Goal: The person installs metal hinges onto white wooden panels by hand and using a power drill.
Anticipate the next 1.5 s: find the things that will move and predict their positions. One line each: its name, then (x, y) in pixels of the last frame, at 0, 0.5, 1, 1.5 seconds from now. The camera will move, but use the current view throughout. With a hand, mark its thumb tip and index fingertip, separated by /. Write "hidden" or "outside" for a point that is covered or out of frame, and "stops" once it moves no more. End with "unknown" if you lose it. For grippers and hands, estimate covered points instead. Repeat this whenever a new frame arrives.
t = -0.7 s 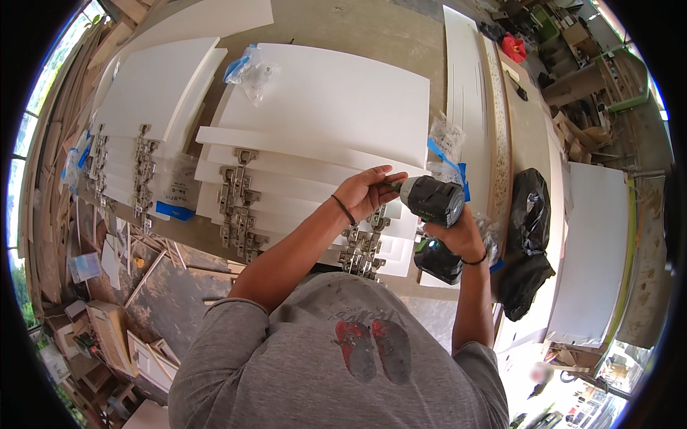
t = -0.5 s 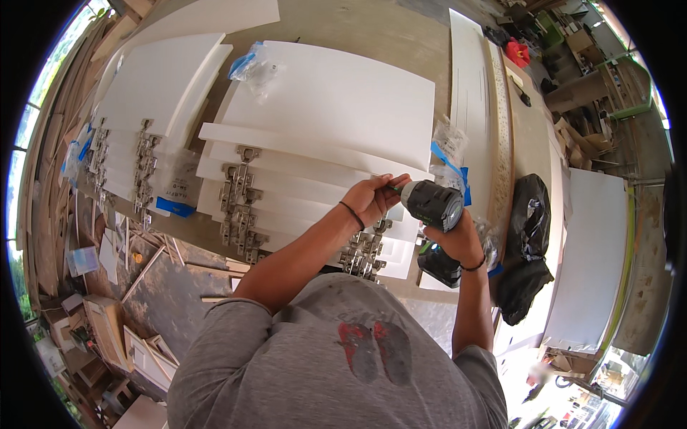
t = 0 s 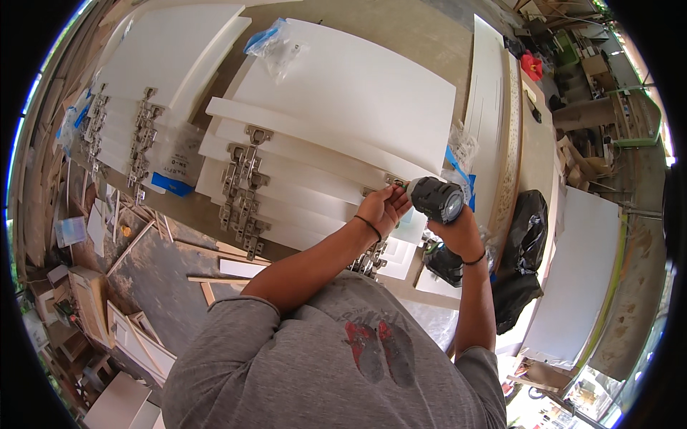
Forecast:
black cordless power drill: (438, 207) (434, 190) (429, 182) (428, 180)
left hand: (390, 186)/(396, 185) (390, 185)/(397, 183) (385, 190)/(393, 192) (364, 182)/(379, 197)
right hand: (432, 222)/(436, 210) (433, 206)/(433, 193) (432, 199)/(432, 186) (431, 199)/(429, 184)

